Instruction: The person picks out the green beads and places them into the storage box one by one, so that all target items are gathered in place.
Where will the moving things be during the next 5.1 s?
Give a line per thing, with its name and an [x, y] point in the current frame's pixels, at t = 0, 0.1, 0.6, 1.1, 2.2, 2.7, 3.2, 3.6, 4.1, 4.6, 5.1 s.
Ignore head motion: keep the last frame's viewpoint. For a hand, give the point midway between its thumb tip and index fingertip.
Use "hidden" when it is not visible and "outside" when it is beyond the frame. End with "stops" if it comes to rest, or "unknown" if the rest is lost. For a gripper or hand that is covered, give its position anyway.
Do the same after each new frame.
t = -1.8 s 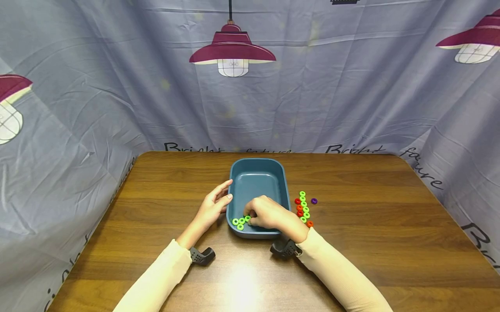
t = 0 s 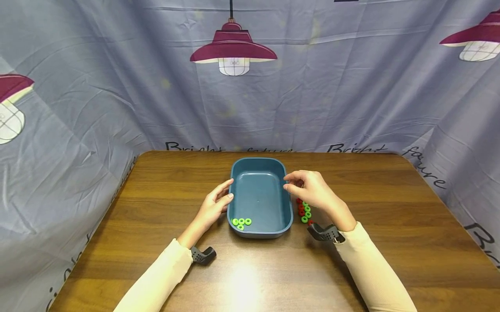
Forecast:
green ring bead: [303, 193] [303, 193] [303, 193] [303, 193] [303, 192] [304, 192] [305, 189] [302, 185] [287, 186] [266, 195] [251, 202]
right hand: [289, 185] [296, 185] [310, 188] [310, 190] [310, 193] [310, 192] [311, 190] [308, 186] [292, 187] [270, 197] [255, 204]

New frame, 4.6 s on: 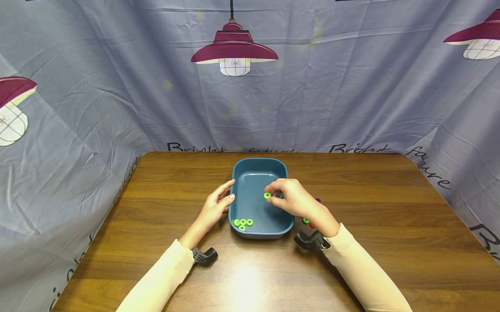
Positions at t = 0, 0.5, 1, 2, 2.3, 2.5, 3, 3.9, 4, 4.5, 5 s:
green ring bead: [267, 195] [253, 202] [249, 209] [250, 215] stops
right hand: [271, 197] [256, 205] [254, 212] [255, 217] [255, 217] [255, 217] [256, 216] [295, 191] [301, 192] [314, 203] [319, 212]

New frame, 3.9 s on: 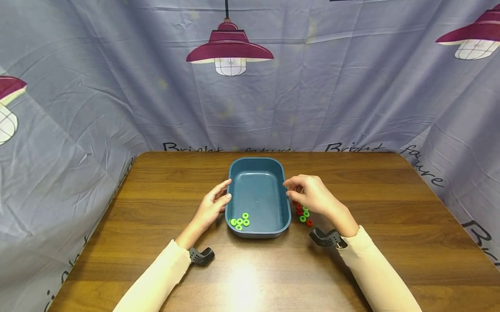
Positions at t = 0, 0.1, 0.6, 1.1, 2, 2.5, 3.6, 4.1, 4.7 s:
green ring bead: [306, 214] [306, 214] [306, 214] [306, 214] [306, 214] [306, 213] [305, 200] [286, 191] [258, 199]
right hand: [292, 190] [297, 191] [310, 202] [315, 210] [312, 216] [311, 217] [311, 202] [291, 194] [261, 202]

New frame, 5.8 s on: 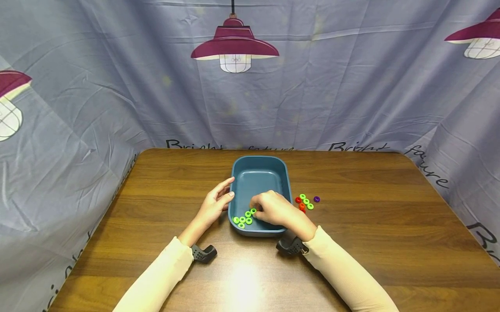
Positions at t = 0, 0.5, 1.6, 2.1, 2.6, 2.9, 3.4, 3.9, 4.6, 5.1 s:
right hand: [258, 214] [259, 219] [257, 206] [288, 189] [312, 200] [316, 205] [315, 208] [316, 207] [318, 206] [317, 201]

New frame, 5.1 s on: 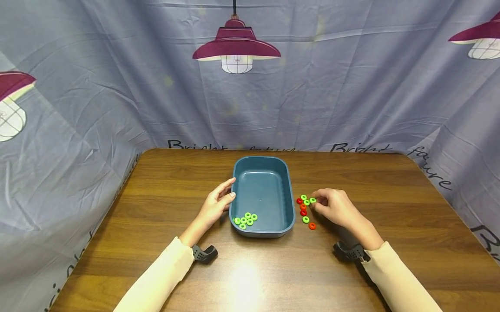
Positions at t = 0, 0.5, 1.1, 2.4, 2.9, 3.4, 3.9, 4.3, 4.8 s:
green ring bead: [312, 200] [300, 189] [268, 193] [254, 208] [255, 211] stops
right hand: [319, 202] [306, 191] [273, 195] [261, 210] [262, 212] [261, 212] [260, 212] [259, 212] [265, 195]

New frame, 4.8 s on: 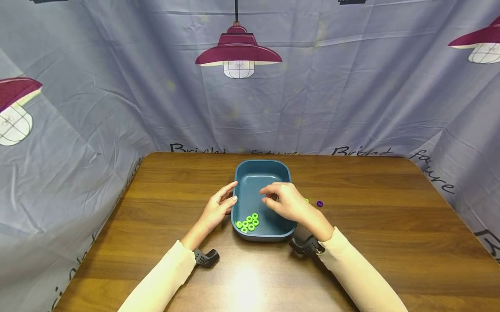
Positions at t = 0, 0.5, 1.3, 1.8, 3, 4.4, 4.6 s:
green ring bead: [308, 206] [308, 206] [308, 206] [308, 205] [309, 208] [274, 193] [265, 199]
right hand: [266, 198] [304, 194] [317, 207] [314, 206] [314, 210] [277, 196] [269, 201]

